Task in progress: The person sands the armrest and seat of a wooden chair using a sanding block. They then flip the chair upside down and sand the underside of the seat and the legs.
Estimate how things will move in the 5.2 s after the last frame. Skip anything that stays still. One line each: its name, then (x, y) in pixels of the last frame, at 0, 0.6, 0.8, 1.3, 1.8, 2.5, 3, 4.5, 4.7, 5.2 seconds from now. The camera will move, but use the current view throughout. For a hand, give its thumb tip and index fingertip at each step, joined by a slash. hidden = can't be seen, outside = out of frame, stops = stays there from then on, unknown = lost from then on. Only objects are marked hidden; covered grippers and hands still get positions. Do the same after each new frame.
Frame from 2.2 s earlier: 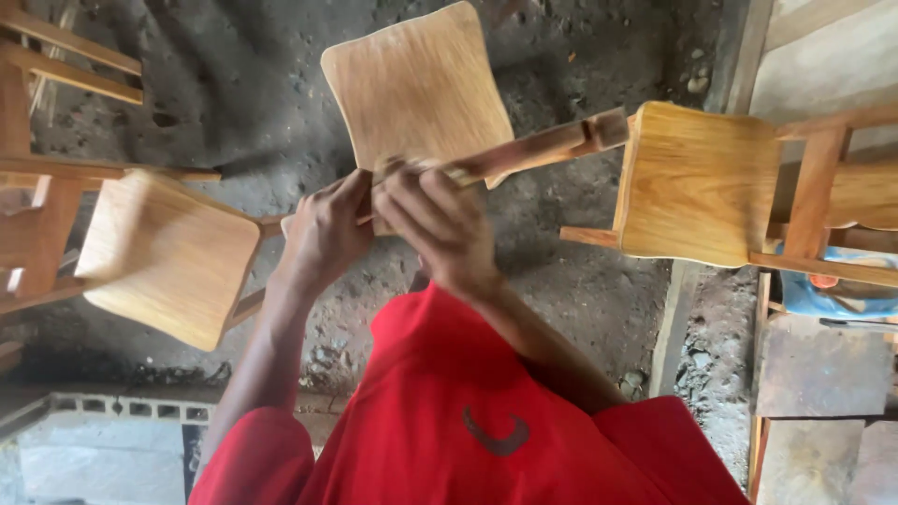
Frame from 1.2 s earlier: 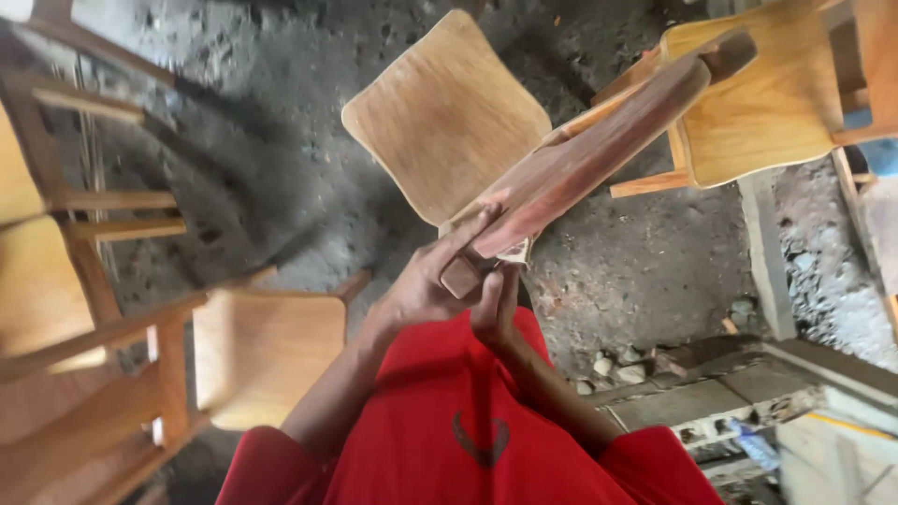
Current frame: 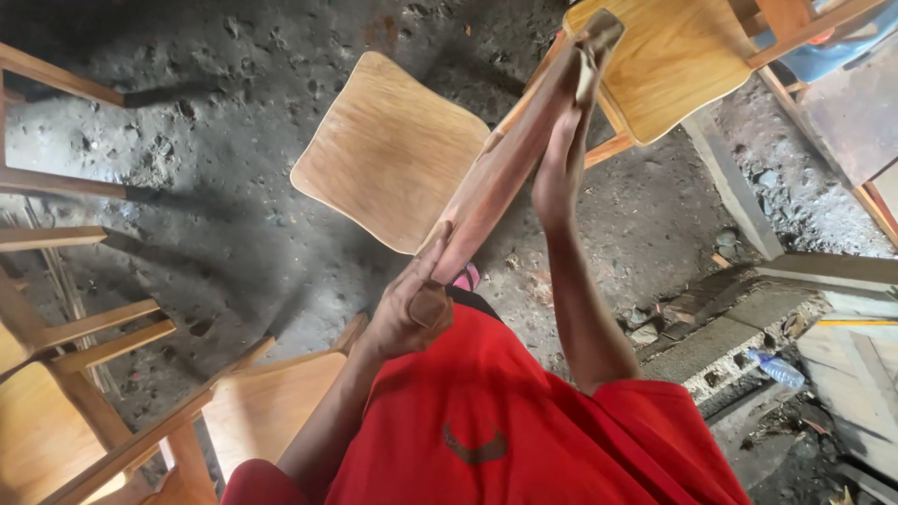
wooden chair with reddish carved backrest: (452, 189) (451, 211) (453, 206) (503, 145) (521, 119) (515, 108) (538, 86) (507, 101) (485, 92) (397, 65)
folded piece of sandpaper: (584, 74) (582, 67) (544, 133) (555, 94) (628, 9) (622, 20) outside hidden hidden hidden
left hand: (455, 305)/(445, 237) (452, 298)/(447, 291) (460, 304)/(443, 247) (512, 213)/(495, 186) (512, 201)/(488, 185) (514, 193)/(494, 180) (561, 127)/(534, 123) (550, 196)/(501, 216) (530, 169)/(496, 184) (458, 140)/(455, 132)
right hand: (568, 114)/(594, 73) (581, 115)/(587, 60) (537, 173)/(559, 127) (560, 154)/(540, 120) (629, 51)/(616, 20) (643, 42)/(613, 29) (682, 30)/(639, 11) (596, 90)/(559, 79) (588, 58)/(553, 58) outside

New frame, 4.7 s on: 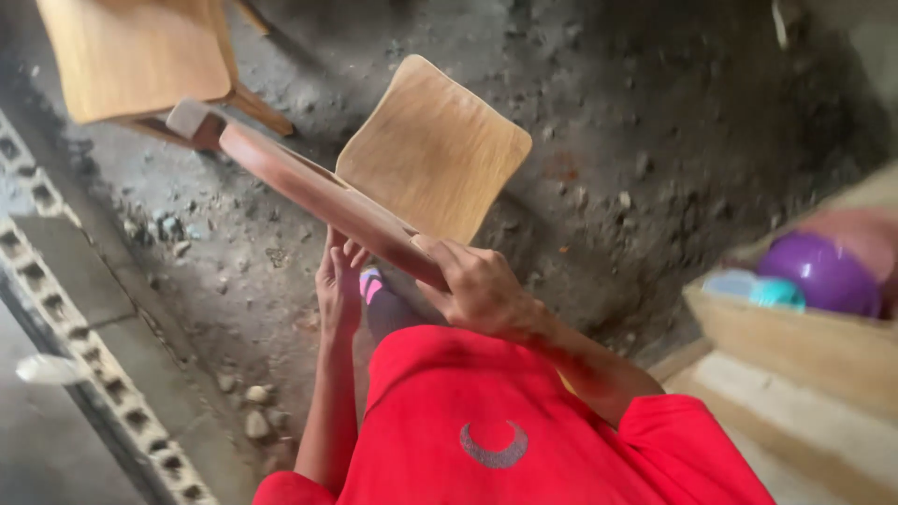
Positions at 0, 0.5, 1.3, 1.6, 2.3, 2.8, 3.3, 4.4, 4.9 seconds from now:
wooden chair with reddish carved backrest: (400, 194) (454, 128) (480, 113) (467, 149) (429, 246) (456, 286) (453, 307) (450, 310) (446, 311)
folded piece of sandpaper: hidden hidden hidden hidden hidden hidden hidden (527, 277) (509, 269)
left hand: (336, 244)/(329, 214) (412, 203)/(426, 205) (433, 159)/(455, 155) (423, 184)/(442, 187) (394, 266)/(388, 280) (461, 297)/(453, 296) (464, 316)/(449, 325) (426, 332)/(434, 328) (427, 332)/(435, 328)
right hand: (411, 282)/(412, 248) (565, 80)/(595, 63) (680, 45)/outside (721, 104)/(744, 36) (641, 248)/(641, 219) (633, 276)/(626, 259) (627, 276)/(623, 267) (503, 292)/(506, 278) (485, 280)/(492, 263)

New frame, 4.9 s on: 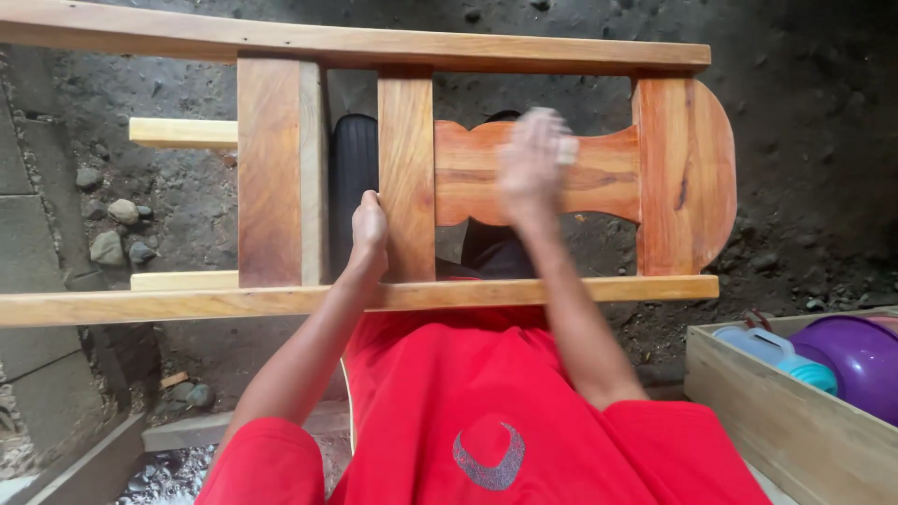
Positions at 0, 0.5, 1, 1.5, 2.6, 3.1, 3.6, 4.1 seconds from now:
wooden chair with reddish carved backrest: (421, 175) (428, 178) (430, 179) (427, 175) (426, 179) (411, 182) (401, 183) (393, 181)
folded piece of sandpaper: (553, 144) (549, 167) (618, 179) (620, 170) (576, 134) (399, 98) (362, 97) (356, 88)
left hand: (379, 189)/(393, 195) (379, 195)/(392, 199) (381, 188)/(393, 203) (409, 218)/(394, 221) (49, 279)/(44, 282) (56, 290)/(27, 291) (47, 316)/(32, 319) (36, 312)/(22, 304)
right hand: (506, 148)/(532, 119) (506, 178)/(523, 146) (571, 191)/(602, 157) (595, 187)/(615, 153) (577, 159)/(569, 134) (401, 144)/(386, 106) (375, 142)/(351, 106) (361, 117)/(342, 88)

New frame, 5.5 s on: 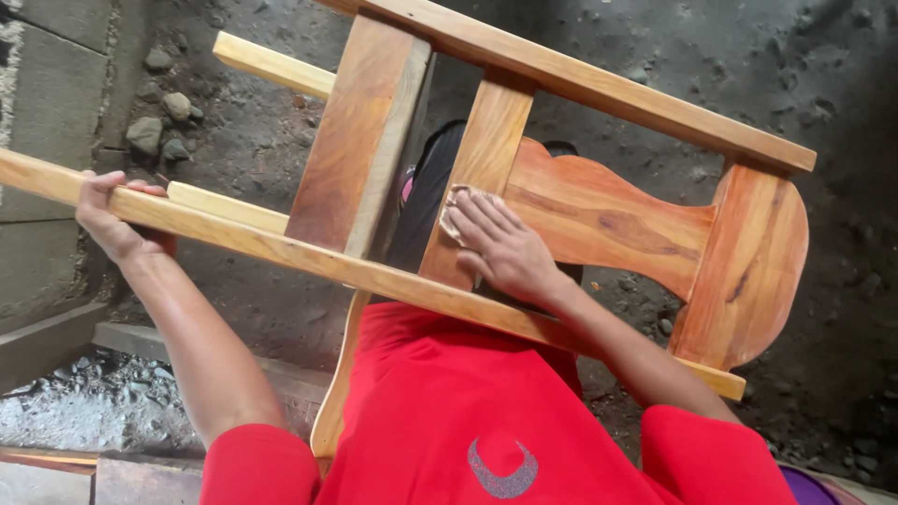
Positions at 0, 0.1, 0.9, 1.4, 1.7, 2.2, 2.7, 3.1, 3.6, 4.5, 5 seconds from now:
folded piece of sandpaper: (463, 213) (481, 158) (466, 168) (546, 149) (545, 152) (557, 162) (635, 210) (549, 204) (533, 211) (680, 242) (617, 215)
left hand: (116, 174)/(106, 180) (116, 172)/(102, 177) (114, 173)/(104, 181) (117, 180)/(95, 183) (122, 176)/(99, 176) (123, 177)/(100, 182) (120, 186)/(100, 187) (126, 193)/(118, 204) (128, 183)/(120, 193) stops
right hand: (459, 247)/(456, 202) (472, 197)/(473, 153) (473, 180)/(470, 148) (532, 167)/(528, 140) (533, 179)/(527, 149) (552, 181)/(541, 154) (601, 232)/(604, 205) (526, 226)/(535, 195) (511, 237)/(523, 203) (657, 258)/(675, 231) (636, 224)/(632, 205)

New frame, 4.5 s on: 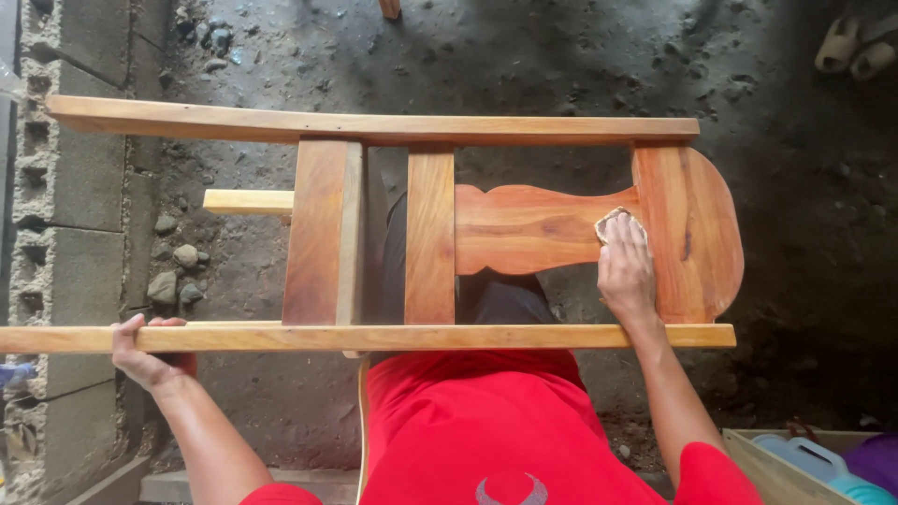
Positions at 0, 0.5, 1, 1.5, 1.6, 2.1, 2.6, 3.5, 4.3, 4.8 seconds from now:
folded piece of sandpaper: (619, 229) (550, 223) (632, 217) (602, 231) (603, 231) (587, 237) (536, 229) (584, 219) (473, 214) (552, 231)
right hand: (606, 249)/(611, 221) (567, 225)/(559, 211) (628, 235)/(633, 231) (590, 245)/(589, 226) (593, 247)/(591, 225) (606, 224)/(606, 220) (524, 252)/(514, 222) (561, 231)/(563, 204) (451, 233)/(453, 204) (533, 241)/(529, 235)

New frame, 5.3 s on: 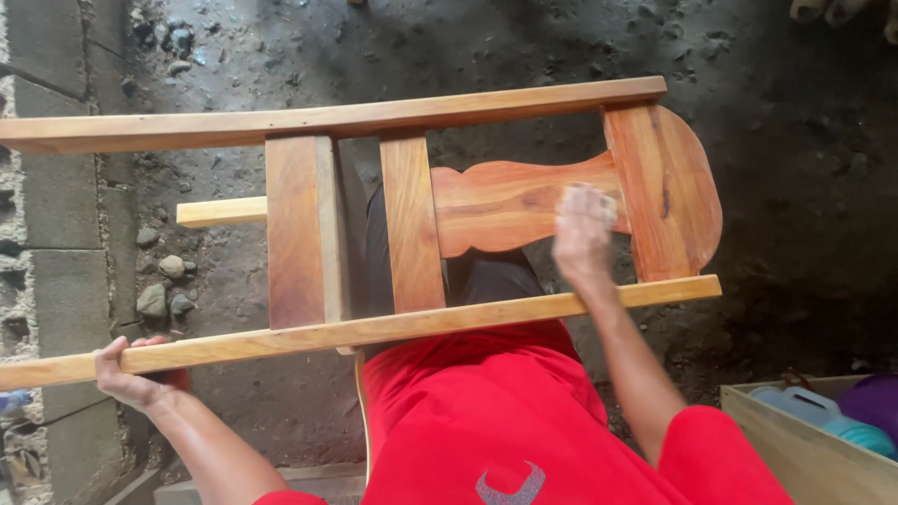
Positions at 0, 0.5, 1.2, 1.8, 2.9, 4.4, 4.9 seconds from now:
folded piece of sandpaper: (591, 206) (596, 181) (486, 200) (591, 163) (562, 177) (585, 221) (583, 220)
right hand: (555, 221)/(561, 195) (562, 185)/(574, 156) (487, 215)/(482, 181) (573, 177)/(591, 152) (533, 197)/(542, 169) (593, 231)/(571, 228) (583, 240)/(565, 230)

